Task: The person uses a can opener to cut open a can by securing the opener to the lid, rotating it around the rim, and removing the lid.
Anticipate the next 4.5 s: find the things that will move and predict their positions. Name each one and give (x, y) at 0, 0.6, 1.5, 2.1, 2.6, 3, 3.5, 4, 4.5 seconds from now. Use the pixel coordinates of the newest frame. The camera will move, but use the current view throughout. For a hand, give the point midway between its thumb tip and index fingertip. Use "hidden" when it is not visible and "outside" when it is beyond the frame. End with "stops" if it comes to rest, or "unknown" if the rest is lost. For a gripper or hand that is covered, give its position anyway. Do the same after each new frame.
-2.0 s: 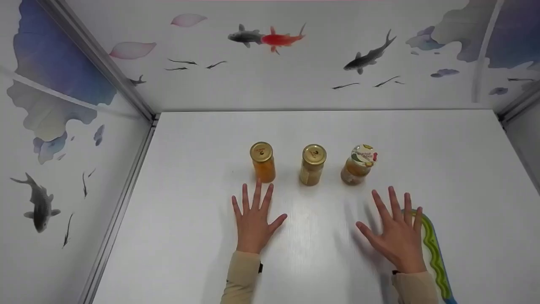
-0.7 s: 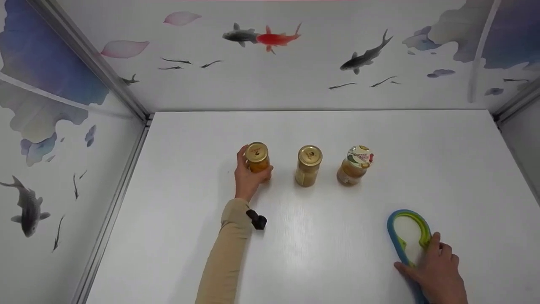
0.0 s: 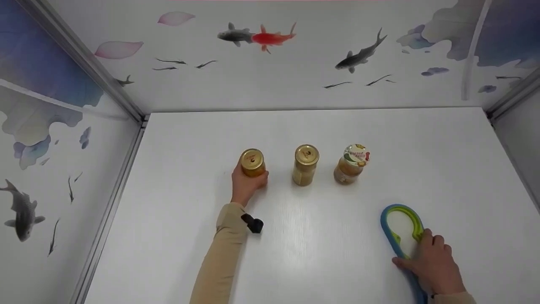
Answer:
glass jar of orange jam: (253, 171) (246, 178) (264, 199) (276, 205) (288, 208) (301, 213) (309, 218) stops
gold metal jar lid: (251, 159) (244, 167) (264, 189) (275, 195) (289, 198) (302, 203) (311, 209) stops
blue and green jar opener: (413, 252) (415, 243) (410, 218) (385, 206) (359, 201) (333, 204) (319, 206) stops
left hand: (265, 165) (258, 174) (278, 194) (289, 200) (302, 202) (313, 206) (321, 210) stops
right hand: (411, 247) (414, 245) (409, 222) (388, 210) (361, 204) (337, 205) (324, 208) stops

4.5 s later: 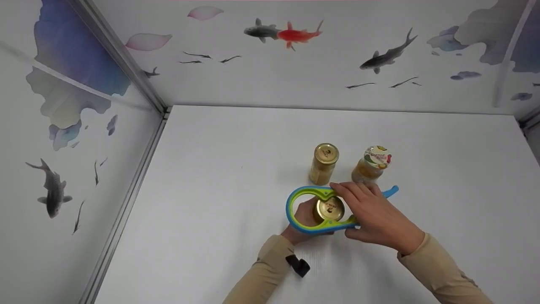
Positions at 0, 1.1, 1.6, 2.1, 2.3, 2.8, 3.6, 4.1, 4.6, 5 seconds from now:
glass jar of orange jam: (327, 218) (319, 218) (315, 218) (309, 216) (308, 217) (307, 216) (303, 216) stops
gold metal jar lid: (330, 209) (323, 208) (318, 207) (312, 206) (311, 206) (309, 206) (305, 206) stops
blue and green jar opener: (337, 207) (363, 196) (382, 210) (401, 222) (403, 222) (407, 220) (409, 212) stops
left hand: (337, 211) (334, 214) (329, 213) (324, 213) (322, 212) (320, 213) (317, 211) (316, 212) stops
right hand: (341, 209) (366, 196) (383, 208) (402, 224) (405, 226) (412, 226) (418, 206) (413, 203) (414, 205) (419, 218)

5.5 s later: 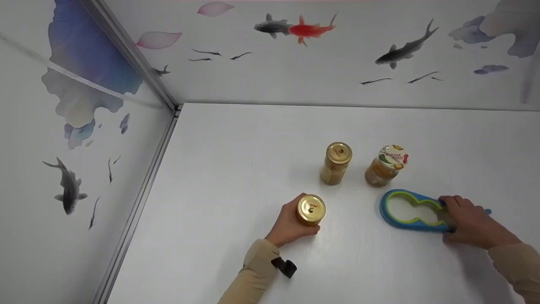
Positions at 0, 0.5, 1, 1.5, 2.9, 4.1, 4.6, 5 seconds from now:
glass jar of orange jam: (309, 218) (309, 217) (314, 218) (321, 220) (348, 222) (346, 223) (345, 225) (345, 230)
gold metal jar lid: (311, 208) (312, 207) (318, 209) (324, 211) (355, 214) (352, 215) (351, 219) (352, 225)
blue and green jar opener: (426, 213) (432, 208) (424, 206) (398, 205) (355, 214) (352, 214) (351, 218) (352, 224)
left hand: (324, 215) (324, 215) (329, 216) (336, 218) (359, 216) (359, 217) (357, 224) (364, 232)
right hand: (442, 220) (448, 213) (439, 212) (411, 208) (369, 211) (372, 214) (369, 214) (370, 217)

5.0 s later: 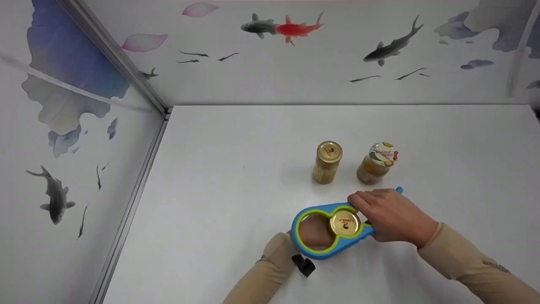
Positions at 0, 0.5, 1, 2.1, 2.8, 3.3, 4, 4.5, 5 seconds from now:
glass jar of orange jam: (337, 229) (338, 239) (331, 235) (296, 204) (284, 177) (278, 164) (274, 160) stops
gold metal jar lid: (344, 224) (347, 237) (367, 227) (416, 243) (422, 249) (425, 254) (425, 258) (422, 253) (410, 239)
blue and green jar opener: (344, 223) (347, 236) (366, 227) (416, 244) (422, 250) (425, 254) (426, 258) (422, 253) (410, 239)
left hand: (357, 231) (356, 247) (345, 244) (312, 207) (297, 179) (290, 166) (282, 155) (272, 172) (275, 192)
right hand: (361, 216) (360, 225) (379, 220) (428, 246) (434, 255) (438, 260) (438, 266) (435, 260) (425, 241)

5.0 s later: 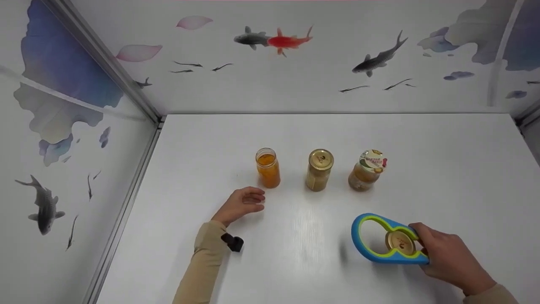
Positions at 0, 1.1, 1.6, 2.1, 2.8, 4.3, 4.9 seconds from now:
gold metal jar lid: (401, 244) (362, 238) (348, 234) (341, 237) (340, 238) (288, 207) (270, 204)
blue and green jar opener: (401, 244) (362, 238) (348, 234) (342, 237) (347, 238) (369, 241) (371, 243)
left hand: (269, 200) (347, 227) unknown
right hand: (415, 246) (375, 239) (362, 235) (356, 236) (356, 236) (378, 242) (380, 244)

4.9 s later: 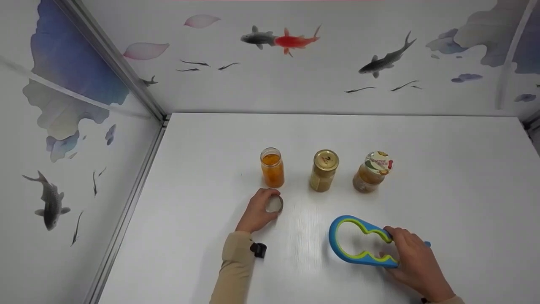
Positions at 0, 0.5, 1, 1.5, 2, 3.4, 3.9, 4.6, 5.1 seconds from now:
pale yellow jar with gold lid: (324, 171) (324, 171) (324, 171) (324, 171) (324, 171) (323, 171) (323, 177) (335, 193) (344, 205)
blue and green jar opener: (375, 245) (378, 245) (382, 246) (388, 246) (392, 246) (397, 248) (397, 247) (403, 226) (381, 205)
left hand: (284, 204) (281, 205) (281, 203) (296, 199) (311, 187) (333, 170) (335, 175) (350, 191) (356, 201)
right hand: (384, 246) (387, 248) (393, 251) (399, 249) (405, 251) (409, 253) (410, 252) (413, 232) (392, 210)

